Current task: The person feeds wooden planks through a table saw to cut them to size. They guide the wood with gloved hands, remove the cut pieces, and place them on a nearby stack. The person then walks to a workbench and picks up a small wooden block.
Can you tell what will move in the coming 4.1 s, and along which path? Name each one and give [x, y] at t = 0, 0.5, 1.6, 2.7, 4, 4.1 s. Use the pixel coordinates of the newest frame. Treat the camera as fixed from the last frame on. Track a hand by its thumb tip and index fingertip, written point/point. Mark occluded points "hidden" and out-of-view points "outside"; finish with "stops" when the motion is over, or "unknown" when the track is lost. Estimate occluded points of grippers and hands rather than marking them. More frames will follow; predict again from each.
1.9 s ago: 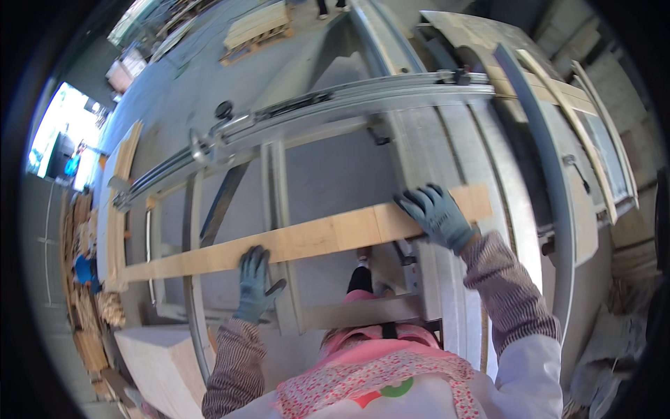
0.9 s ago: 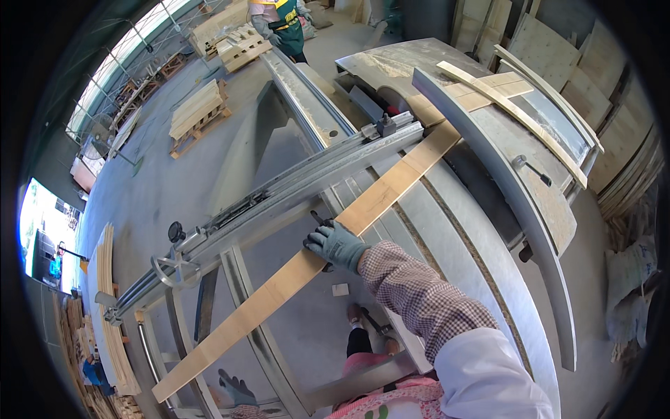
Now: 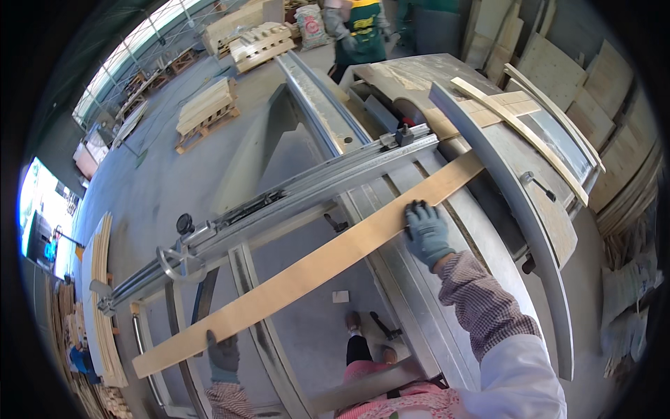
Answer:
long wooden plank: [330, 260] [307, 278] [320, 218] [305, 224] [339, 205] [340, 205]
left hand: [208, 331]/[217, 324] [315, 279]/[321, 274] [241, 262]/[243, 265] [230, 252]/[236, 255] stops
right hand: [407, 231]/[410, 208] [370, 242]/[360, 250] [430, 173]/[427, 180] [402, 190]/[414, 185] [401, 176]/[405, 192] [403, 175]/[406, 192]

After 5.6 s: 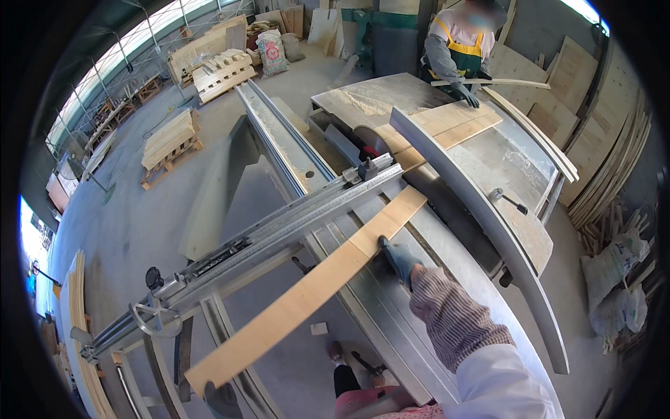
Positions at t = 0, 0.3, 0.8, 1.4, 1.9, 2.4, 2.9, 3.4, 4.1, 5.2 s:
long wooden plank: [319, 285] [346, 326] [371, 323] [376, 331] [504, 323] [547, 265] [569, 222] stops
metal sliding saw table with fence: [277, 314] [281, 330] [281, 330] [281, 330] [281, 330] [281, 330] [278, 322] [281, 330] stops
left hand: [204, 381]/[207, 376] outside outside outside [295, 409]/[300, 394] [316, 369]/[314, 361] [249, 404]/[241, 403] [247, 398]/[253, 401] [242, 391]/[249, 396] [242, 392]/[245, 397]
right hand: [379, 239]/[376, 255] [340, 355]/[328, 349] [323, 381]/[313, 379] [326, 401]/[319, 399] [401, 323]/[385, 320] [433, 286]/[400, 286] [416, 302]/[416, 283] [411, 344]/[405, 323] stops

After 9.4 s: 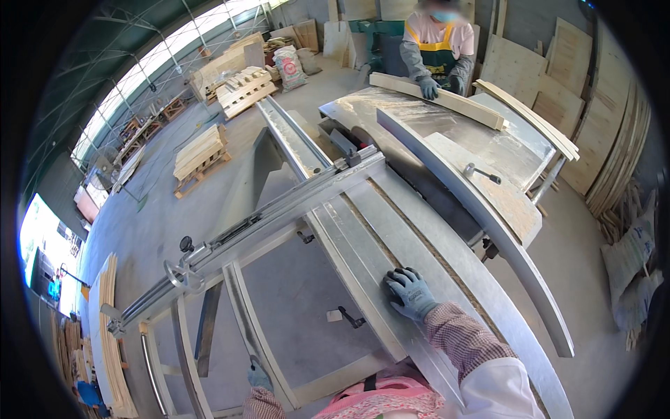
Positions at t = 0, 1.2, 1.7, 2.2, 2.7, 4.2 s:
right hand: [393, 302]/[387, 280] [391, 301]/[386, 280] [394, 302]/[390, 280] [393, 301]/[388, 281] [394, 301]/[388, 280] [451, 342]/[468, 321]

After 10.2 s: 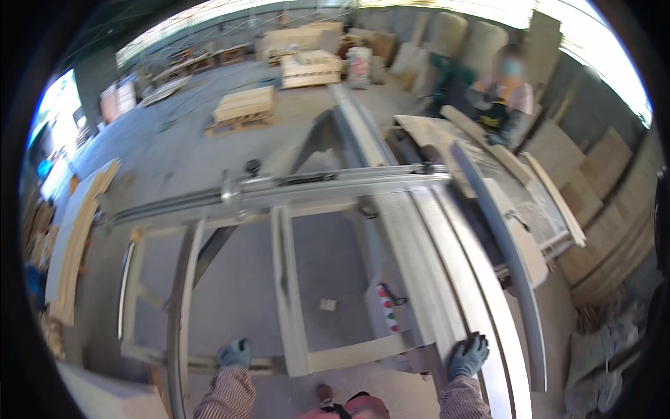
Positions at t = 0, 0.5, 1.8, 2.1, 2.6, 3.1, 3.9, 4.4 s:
left hand: [245, 341]/[243, 346] [245, 341]/[242, 349] [245, 341]/[240, 340] [244, 340]/[243, 348] [240, 347]/[236, 343] [246, 342]/[242, 339] [281, 406]/[268, 397] outside
right hand: [463, 345]/[480, 335] [461, 349]/[478, 339] [459, 348]/[477, 337] [461, 347]/[477, 338] [464, 348]/[479, 337] [468, 347]/[484, 336] [459, 331]/[467, 316] [386, 356]/[388, 337]

